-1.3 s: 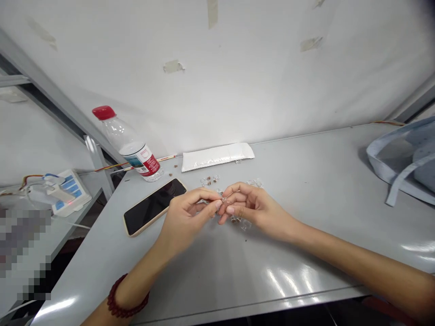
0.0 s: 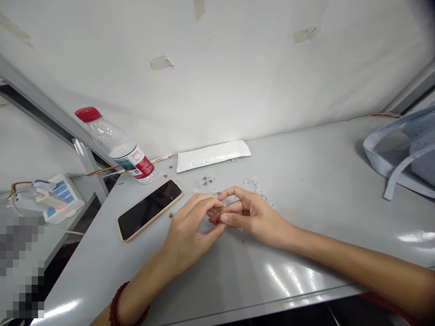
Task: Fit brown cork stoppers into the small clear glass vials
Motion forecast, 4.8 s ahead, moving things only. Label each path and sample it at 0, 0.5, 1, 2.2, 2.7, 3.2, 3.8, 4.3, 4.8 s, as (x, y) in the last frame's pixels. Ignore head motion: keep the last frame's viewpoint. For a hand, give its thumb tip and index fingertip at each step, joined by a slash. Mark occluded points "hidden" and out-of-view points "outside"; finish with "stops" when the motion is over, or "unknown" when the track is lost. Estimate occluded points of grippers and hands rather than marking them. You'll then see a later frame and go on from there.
left hand: (221, 216)/(225, 211) (209, 202)/(209, 193) (188, 200)/(187, 206) (209, 211)/(210, 212) (216, 207)/(225, 204) (222, 215)/(225, 210) (197, 194)/(198, 189) (173, 216)/(179, 215) (177, 218)/(181, 217)
right hand: (219, 216)/(218, 204) (252, 171)/(247, 171) (241, 163)/(233, 158) (227, 205)/(224, 207) (223, 210)/(221, 210) (221, 213)/(220, 216) (249, 183)/(244, 183) (247, 187)/(240, 192) (238, 194)/(229, 192)

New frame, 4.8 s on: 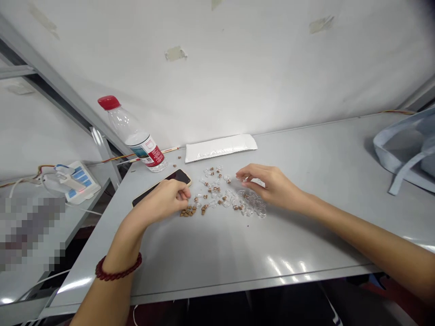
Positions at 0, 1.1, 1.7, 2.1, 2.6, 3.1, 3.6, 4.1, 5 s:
small clear glass vial: (239, 178) (231, 194) (235, 184) (237, 180) hidden hidden hidden hidden hidden
small clear glass vial: hidden hidden hidden hidden hidden (245, 175) (231, 193) (232, 194) hidden
left hand: (187, 201)/(190, 201) (233, 194)/(239, 208) (235, 198)/(239, 214) (200, 187)/(197, 196) (180, 206)/(181, 210) (215, 193)/(214, 193) (233, 197)/(229, 197) (233, 200)/(239, 198) (193, 198)/(189, 203)
right hand: (245, 182)/(237, 181) (240, 197)/(233, 202) (241, 197)/(233, 204) (242, 182)/(236, 180) (261, 178)/(254, 175) (251, 177)/(245, 178) (238, 194)/(232, 196) (238, 202)/(229, 205) (270, 176)/(260, 178)

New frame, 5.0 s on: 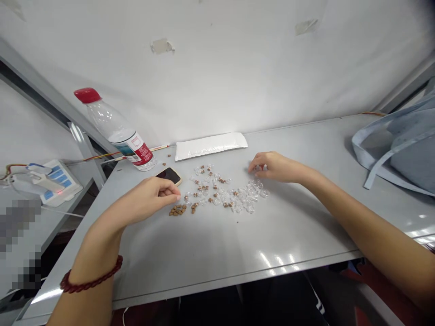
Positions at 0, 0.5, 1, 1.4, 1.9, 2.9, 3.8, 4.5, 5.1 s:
small clear glass vial: hidden (239, 169) (229, 181) (219, 191) (220, 193) (223, 202) hidden hidden hidden
left hand: (183, 196)/(179, 201) (180, 215)/(181, 213) (194, 208)/(187, 210) (220, 200)/(219, 197) (220, 194)/(222, 194) (230, 212)/(229, 203) (180, 200)/(184, 203) (186, 200)/(182, 204) (206, 187)/(206, 186)
right hand: (259, 173)/(250, 175) (239, 172)/(238, 171) (230, 180)/(229, 184) (219, 192)/(216, 197) (219, 194)/(216, 205) (221, 209)/(228, 215) (239, 176)/(237, 176) (254, 184)/(250, 185) (238, 174)/(234, 170)

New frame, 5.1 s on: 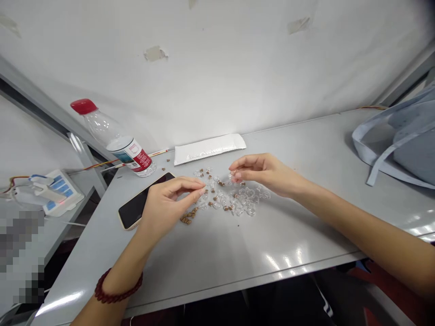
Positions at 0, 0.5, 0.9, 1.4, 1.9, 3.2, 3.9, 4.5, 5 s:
small clear glass vial: (232, 173) (218, 196) (224, 194) (221, 198) (239, 170) (238, 174) stops
small clear glass vial: hidden hidden hidden hidden hidden (240, 181) (223, 202) (221, 202) (221, 208)
brown cork stopper: hidden hidden hidden (219, 196) (237, 168) (237, 173) stops
left hand: (204, 192)/(203, 191) (213, 194)/(213, 193) (216, 199)/(220, 195) (223, 205)/(223, 197) (190, 203)/(186, 210) (210, 200)/(209, 195) (217, 200)/(223, 202) (227, 209)/(224, 200) (224, 213)/(227, 211)
right hand: (235, 177)/(231, 173) (220, 202)/(219, 199) (219, 201)/(221, 203) (218, 206)/(221, 207) (241, 175)/(242, 177) (244, 187)/(241, 187) (225, 207)/(221, 207) (222, 206)/(221, 208) (220, 215)/(219, 218)

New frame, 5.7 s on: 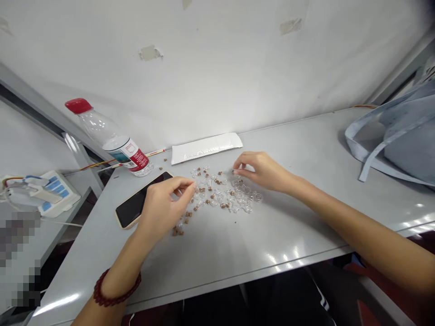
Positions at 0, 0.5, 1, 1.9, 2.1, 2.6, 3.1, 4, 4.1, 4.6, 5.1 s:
small clear glass vial: hidden hidden (252, 191) (222, 202) (222, 205) (222, 204) (222, 203) hidden hidden hidden hidden
left hand: (195, 185)/(195, 189) (190, 212)/(190, 214) (188, 210)/(188, 215) (216, 200)/(218, 199) (217, 203)/(222, 204) (214, 202)/(221, 204) (222, 208)/(225, 200) (185, 207)/(185, 213) (181, 208)/(182, 215) (187, 207)/(183, 214) (207, 203)/(202, 205)
right hand: (235, 173)/(235, 174) (264, 200)/(258, 193) (260, 194)/(251, 193) (228, 205)/(226, 201) (225, 210)/(223, 206) (224, 211)/(222, 207) (223, 213)/(224, 206) (234, 168)/(232, 168) (236, 168)/(233, 168) (245, 190)/(241, 192) (244, 189)/(240, 191)

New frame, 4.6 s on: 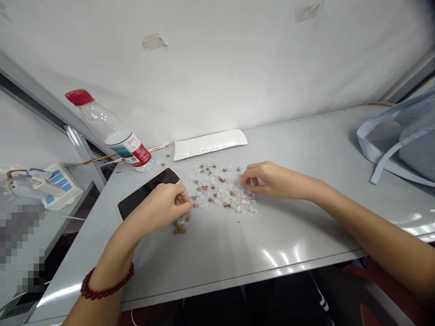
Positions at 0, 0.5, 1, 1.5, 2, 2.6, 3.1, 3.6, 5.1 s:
small clear glass vial: hidden (242, 187) (226, 197) (228, 206) (231, 177) hidden hidden hidden hidden
small clear glass vial: hidden hidden hidden hidden hidden hidden hidden (227, 185) (225, 199)
left hand: (189, 205)/(185, 212) (210, 201)/(204, 204) (226, 207)/(221, 205) (231, 212)/(225, 216) (202, 183)/(201, 187) (190, 200)/(189, 207) (187, 216)/(184, 223) (211, 207)/(212, 211) (226, 206)/(221, 211)
right hand: (249, 189)/(244, 191) (248, 187)/(244, 190) (230, 197)/(226, 198) (229, 205)/(224, 210) (234, 179)/(230, 181) (238, 189)/(231, 189) (237, 191)/(231, 187) (228, 189)/(227, 188) (223, 200)/(227, 213)

